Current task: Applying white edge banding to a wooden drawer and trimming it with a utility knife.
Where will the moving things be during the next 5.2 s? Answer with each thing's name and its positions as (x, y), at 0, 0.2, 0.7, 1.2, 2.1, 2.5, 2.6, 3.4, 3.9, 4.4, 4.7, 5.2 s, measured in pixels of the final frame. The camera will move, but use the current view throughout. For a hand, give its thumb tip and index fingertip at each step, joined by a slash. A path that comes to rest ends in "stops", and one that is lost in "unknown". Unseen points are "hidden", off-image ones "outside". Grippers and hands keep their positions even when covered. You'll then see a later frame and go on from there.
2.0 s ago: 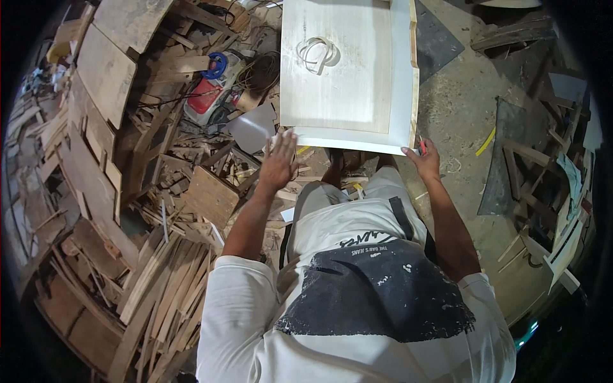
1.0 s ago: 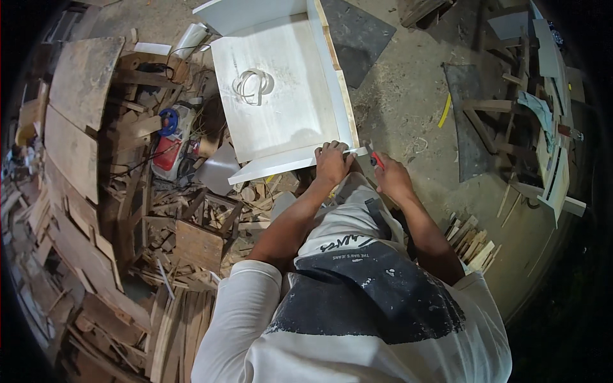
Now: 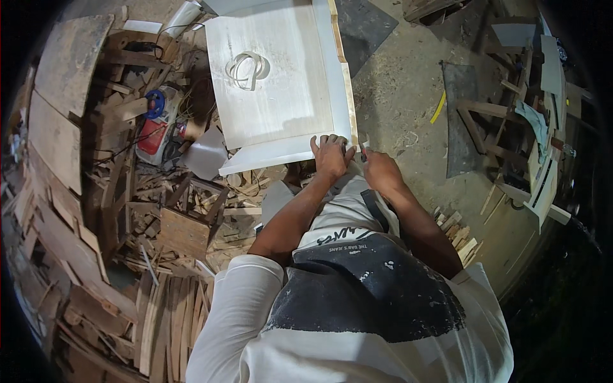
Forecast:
red utility knife: (364, 156) (364, 155) (364, 155) (361, 155) (355, 172) (395, 183) (401, 189) (433, 178) (481, 170) (455, 203) (432, 217) (481, 248)
left hand: (353, 149)/(344, 144) (353, 149)/(344, 143) (354, 149)/(344, 143) (353, 149)/(345, 143) (354, 148)/(345, 143) (355, 148)/(342, 142) (355, 148)/(341, 143) (307, 142)/(300, 136) (375, 89)/(365, 77) (470, 72)/(466, 71) (535, 145)/(530, 144) (531, 240)/(529, 242)
right hand: (369, 159)/(367, 158) (370, 160)/(369, 159) (369, 160)/(368, 155) (366, 157)/(363, 151) (362, 182)/(360, 183) (395, 190)/(394, 179) (400, 195)/(400, 184) (431, 181)/(429, 184) (479, 169)/(477, 172) (456, 202)/(452, 199) (433, 211)/(432, 211) (483, 243)/(480, 243)

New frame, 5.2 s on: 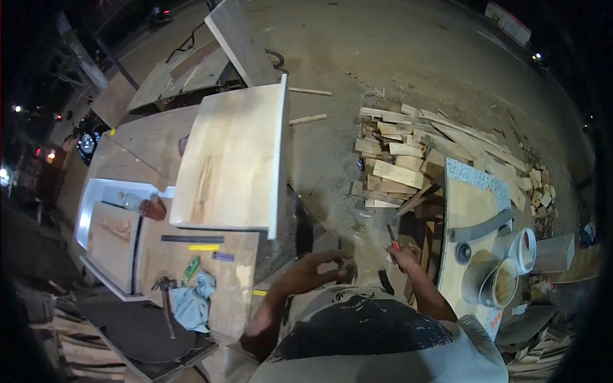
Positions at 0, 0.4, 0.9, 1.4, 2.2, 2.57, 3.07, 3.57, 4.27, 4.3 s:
red utility knife: (395, 244) (389, 164) (366, 106) (302, 71) (178, 100) (149, 130) (124, 151) stops
left hand: (338, 272)/(343, 255) (299, 139)/(299, 132) (276, 75)/(272, 77) (254, 68)/(250, 76) (207, 97)/(204, 105) (189, 108)/(187, 115) (175, 192)/(181, 198) (189, 174)/(193, 178) (200, 175)/(202, 177) (201, 176)/(202, 177)
right hand: (386, 249)/(389, 252) (384, 166)/(386, 169) (364, 108)/(368, 111) (302, 74)/(304, 76) (176, 104)/(177, 105) (150, 132)/(149, 133) (128, 149)/(118, 158) (128, 145)/(121, 155) stops

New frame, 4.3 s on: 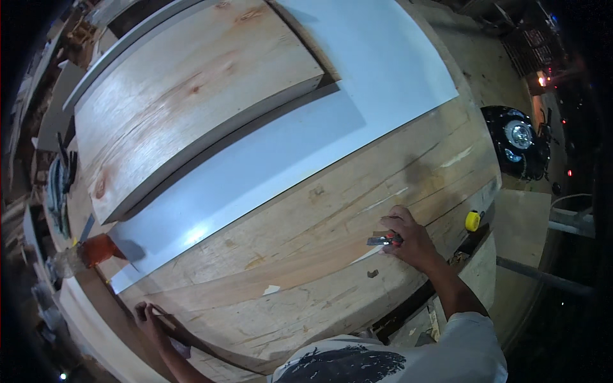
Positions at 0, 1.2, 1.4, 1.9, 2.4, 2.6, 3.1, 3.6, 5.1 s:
red utility knife: (388, 240) (389, 225) (390, 223) (396, 209) (330, 264) (263, 308) (150, 368) outside (241, 368)
long thin wood-coloured strip: (308, 267) (284, 261) (280, 258) (265, 246) (295, 239) stops
left hand: (149, 306)/(147, 305) (154, 287)/(152, 285) (157, 283)/(154, 281) (158, 279)/(154, 273) (173, 318)/(154, 301) outside/(178, 375) outside outside (141, 382)/(131, 373)
right hand: (387, 254)/(387, 224) (388, 243)/(388, 215) (387, 241)/(387, 212) (395, 222)/(389, 194) (318, 271)/(323, 249) (258, 312)/(252, 297) (151, 363)/(137, 359) outside/(120, 381) (249, 372)/(246, 363)

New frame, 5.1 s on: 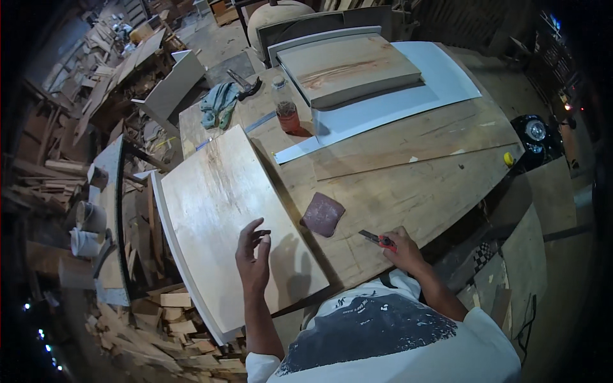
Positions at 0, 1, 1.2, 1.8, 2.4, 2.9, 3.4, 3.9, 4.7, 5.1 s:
red utility knife: (381, 240) (410, 222) stops
left hand: (266, 239)/(260, 223) (420, 142)/(404, 126) (436, 136)/(429, 120) (481, 127)/(477, 115) (463, 111)/(451, 98) (488, 111)/(484, 105) (488, 110)/(480, 100) (455, 108)/(444, 97) (341, 146)/(317, 143) (335, 146)/(310, 149)
right hand: (385, 250)/(385, 235) (448, 176)/(449, 168) (455, 177)/(454, 171) (502, 149)/(498, 151) (493, 112)/(493, 118) (493, 112)/(492, 119) (494, 113)/(492, 119) (492, 116)/(491, 118) (497, 118)/(492, 125) (477, 134)/(474, 144)

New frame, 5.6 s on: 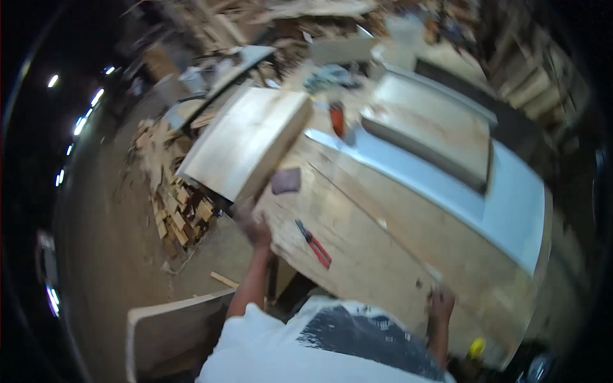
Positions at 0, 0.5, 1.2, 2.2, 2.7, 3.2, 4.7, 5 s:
plastic bottle of amber glue: (336, 113) (336, 113) (336, 113) (333, 108) (339, 134) (411, 177) (524, 242) (565, 281)
left hand: (259, 212)/(247, 201) (293, 290)/(296, 288) (272, 231)/(278, 232) (339, 86)/(333, 76) (320, 120)/(318, 105) (336, 221)/(337, 200) (319, 210)/(330, 199) (309, 195)/(317, 189)
right hand: (433, 288)/(430, 298) (379, 310)/(379, 298) (388, 286)/(388, 283) (360, 293)/(362, 291) (339, 223)/(330, 220) (381, 168)/(399, 154) (502, 247)/(519, 236) (579, 266)/(574, 253)

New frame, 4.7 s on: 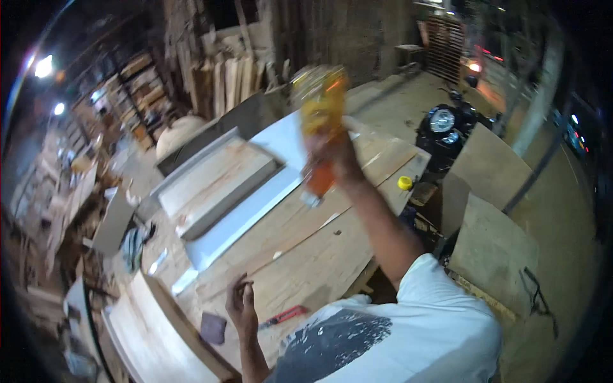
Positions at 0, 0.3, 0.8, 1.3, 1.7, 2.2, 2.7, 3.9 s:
plastic bottle of amber glue: (321, 129) (350, 102) (279, 126) (200, 210) (183, 240) stops
left hand: (250, 287)/(244, 276) (234, 293)/(231, 286) (234, 301)/(229, 298) (206, 283)/(196, 277) stops
right hand: (311, 140)/(311, 129) (340, 88)/(335, 92) (271, 113)/(269, 119) (196, 221)/(197, 211) (179, 248)/(179, 238) (183, 257)/(180, 242) (185, 253)/(180, 239) (185, 252)/(180, 240)

